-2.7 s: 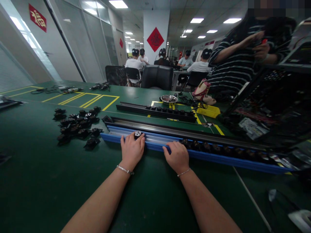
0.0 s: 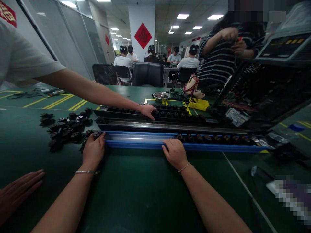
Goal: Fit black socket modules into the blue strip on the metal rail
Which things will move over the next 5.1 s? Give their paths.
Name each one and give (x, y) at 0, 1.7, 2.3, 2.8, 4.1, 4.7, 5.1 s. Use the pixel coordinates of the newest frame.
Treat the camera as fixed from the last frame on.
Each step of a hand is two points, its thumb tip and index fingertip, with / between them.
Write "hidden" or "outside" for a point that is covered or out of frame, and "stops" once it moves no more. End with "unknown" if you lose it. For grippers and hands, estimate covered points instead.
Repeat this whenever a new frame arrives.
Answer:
black socket module: (97, 135) (81, 137) hidden hidden hidden hidden hidden
black socket module: (180, 137) (180, 137) (177, 138) (173, 139) (163, 137) (160, 137) (157, 136)
left hand: (103, 137)/(104, 133) (87, 137)/(88, 137) (136, 151)/(137, 139) (135, 152)/(137, 139) (135, 152)/(139, 142) (136, 152)/(140, 142) (146, 155)/(151, 143)
right hand: (163, 145)/(162, 144) (166, 145)/(163, 142) (177, 140)/(177, 134) (174, 141)/(172, 135) (168, 144)/(166, 139) (165, 146)/(162, 140) (162, 147)/(159, 141)

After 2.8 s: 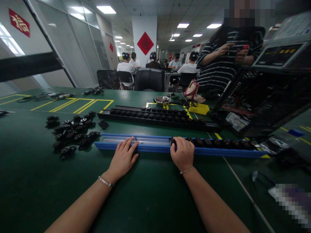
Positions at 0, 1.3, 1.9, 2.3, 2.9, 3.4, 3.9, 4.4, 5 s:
black socket module: (173, 142) (164, 140) (160, 139) (158, 139) (155, 140) (154, 139) (152, 139) stops
left hand: (136, 154)/(139, 142) (136, 154)/(140, 145) (137, 155)/(141, 144) (147, 158)/(152, 146) (160, 154)/(162, 139) (159, 153)/(160, 140) (156, 153)/(158, 140) unknown
right hand: (174, 144)/(173, 138) (168, 147)/(167, 142) (165, 149)/(162, 143) (163, 150)/(159, 144) (165, 151)/(161, 139) (165, 150)/(161, 141) (165, 149)/(162, 146) (165, 148)/(162, 146) (167, 147)/(163, 146)

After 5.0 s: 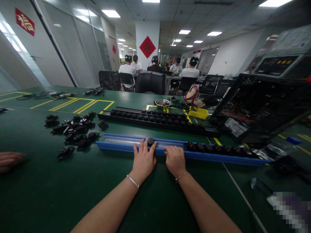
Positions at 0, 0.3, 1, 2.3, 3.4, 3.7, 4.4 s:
black socket module: (151, 141) (150, 141) (147, 141) (143, 141) (138, 140) (137, 140) (135, 139)
left hand: (154, 155)/(156, 142) (154, 155)/(155, 142) (153, 154)/(152, 141) (150, 151)/(147, 141) unknown

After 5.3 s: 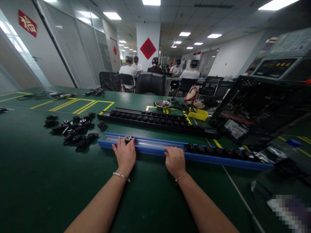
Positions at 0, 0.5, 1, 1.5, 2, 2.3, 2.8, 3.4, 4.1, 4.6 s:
black socket module: (128, 138) (126, 138) (124, 138) (122, 138) (119, 138) (116, 137) (113, 137) (109, 136) (105, 136) hidden
left hand: (132, 143)/(134, 139) (129, 142)/(131, 139) (127, 141)/(129, 138) (125, 141)/(127, 138) (122, 140)/(125, 137) (119, 140)/(121, 137) (117, 139)/(119, 136) (113, 138)/(114, 136) (109, 138)/(103, 134) unknown

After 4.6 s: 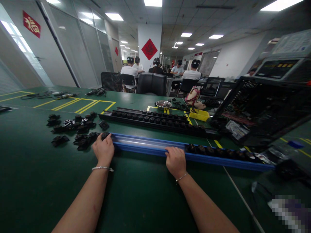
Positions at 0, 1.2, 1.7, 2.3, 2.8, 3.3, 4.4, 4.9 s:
black socket module: hidden (88, 138) (78, 141) (77, 138) (79, 145) stops
black socket module: (191, 148) (191, 148) (191, 148) (191, 146) (189, 146) (187, 146) (183, 147) (180, 147)
right hand: (168, 152)/(164, 150) (168, 153)/(165, 151) (167, 153)/(165, 150) (190, 146)/(192, 141) (188, 146)/(190, 141) (185, 146)/(186, 142) (180, 146)/(185, 144) (177, 146)/(182, 145)

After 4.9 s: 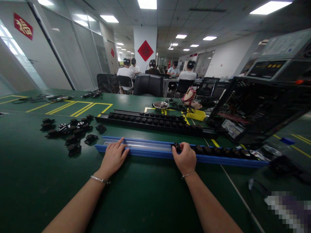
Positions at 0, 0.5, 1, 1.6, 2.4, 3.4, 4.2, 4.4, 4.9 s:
black socket module: (178, 148) (175, 147) (172, 147) (168, 146) (164, 146) (160, 145) (156, 145) stops
left hand: (128, 150)/(127, 148) (128, 150)/(128, 146) (131, 152)/(131, 145) (131, 152)/(131, 145) (130, 151)/(131, 145) (137, 155)/(139, 144) (137, 159)/(143, 148) (138, 159)/(143, 148) (143, 162)/(149, 150)
right hand: (175, 147)/(180, 145) (172, 147)/(177, 146) (170, 148)/(175, 147) (168, 149)/(172, 147) (166, 151)/(167, 148) (163, 154)/(162, 151) (159, 157)/(157, 150) stops

